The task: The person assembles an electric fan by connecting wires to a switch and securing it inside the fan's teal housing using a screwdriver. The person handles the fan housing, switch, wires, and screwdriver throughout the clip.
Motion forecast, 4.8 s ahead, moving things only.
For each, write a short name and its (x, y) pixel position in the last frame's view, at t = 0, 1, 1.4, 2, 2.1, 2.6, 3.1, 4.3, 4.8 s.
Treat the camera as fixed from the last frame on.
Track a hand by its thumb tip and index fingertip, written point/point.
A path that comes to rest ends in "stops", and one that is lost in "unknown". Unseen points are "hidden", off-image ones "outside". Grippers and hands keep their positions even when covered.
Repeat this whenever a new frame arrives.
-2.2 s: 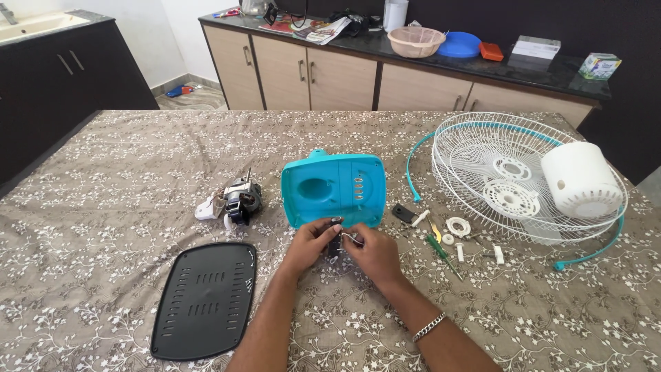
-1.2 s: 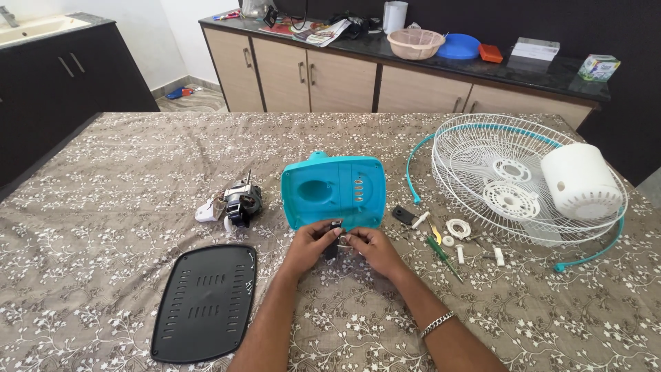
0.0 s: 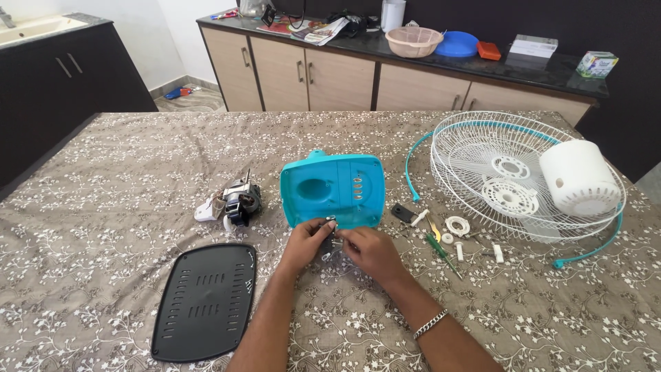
left hand: (333, 223)/(336, 226) (326, 228)/(325, 217) (319, 246)/(329, 228) (329, 241)/(329, 227) (331, 239)/(331, 226) (332, 237)/(331, 228) (334, 238)/(333, 229) (336, 239)/(335, 226) (339, 241)/(340, 228)
right hand: (344, 244)/(340, 233) (340, 251)/(337, 242) (338, 256)/(334, 245) (343, 241)/(346, 236) (343, 242)/(346, 236) (343, 246)/(350, 240) (344, 241)/(351, 236) (346, 237)/(349, 231) (344, 241)/(347, 227)

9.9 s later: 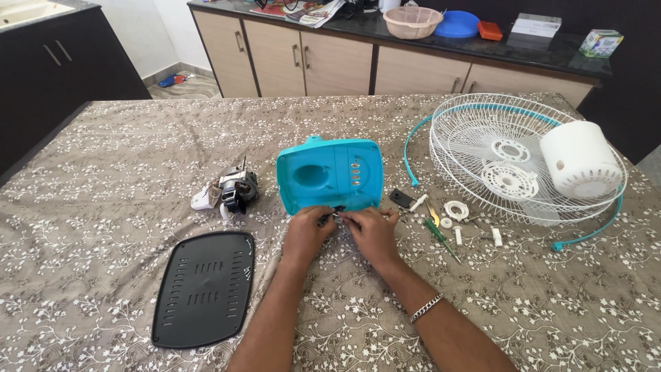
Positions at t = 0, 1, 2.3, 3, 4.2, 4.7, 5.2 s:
black push-button switch: (330, 215) (324, 217) (326, 217) (320, 198) (361, 179) (362, 182) (358, 185)
white wired capacitor: hidden (354, 231) (368, 247) (325, 224) (345, 209) (349, 216) (348, 219)
left hand: (333, 220)/(329, 208) (327, 218)/(321, 205) (331, 229)/(331, 202) (325, 209)/(301, 174) (294, 196)/(272, 176) (289, 209)/(279, 184) (287, 208)/(281, 182)
right hand: (344, 221)/(340, 216) (331, 238)/(353, 220) (350, 244)/(359, 227) (333, 211)/(333, 195) (360, 184)/(368, 179) stops

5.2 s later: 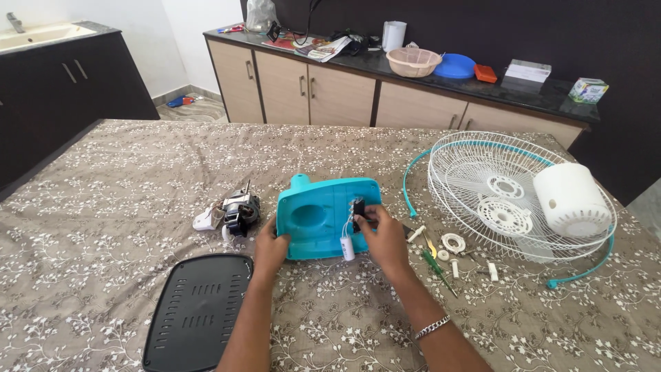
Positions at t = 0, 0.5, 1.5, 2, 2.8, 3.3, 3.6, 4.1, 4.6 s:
left hand: (287, 234)/(283, 208) (288, 234)/(282, 210) (246, 249)/(243, 242) (245, 282)/(244, 264) (236, 269)/(241, 265) (242, 281)/(241, 265) (243, 280)/(238, 259) (237, 279)/(235, 259) (236, 277)/(236, 261)
right hand: (357, 217)/(365, 212) (356, 218)/(366, 214) (325, 241)/(334, 241) (308, 268)/(314, 264) (309, 275)/(315, 271) stops

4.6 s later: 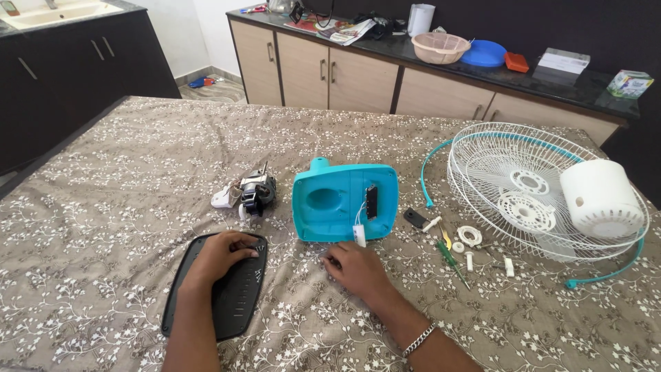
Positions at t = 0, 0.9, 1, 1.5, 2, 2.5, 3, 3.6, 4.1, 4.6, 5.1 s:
small metal screws: hidden hidden hidden hidden hidden (279, 245) (319, 264) (319, 264) (322, 264) hidden hidden
left hand: (254, 256)/(255, 241) (262, 248)/(263, 239) (262, 249)/(264, 239) (262, 248)/(265, 239) (261, 243)/(261, 237) (285, 245)/(281, 237) (268, 239)/(264, 230) (255, 251)/(254, 243) (255, 239)/(250, 240) (334, 253)/(331, 238) (348, 205)/(344, 193)
right hand: (325, 262)/(330, 258) (324, 262)/(331, 258) (324, 263)/(331, 258) (324, 263)/(331, 259) (324, 263)/(331, 259) (329, 238)/(310, 248) (326, 250)/(306, 256) (323, 249)/(305, 256) (331, 245)/(309, 252) (347, 240)/(342, 251) (410, 243)/(410, 240)

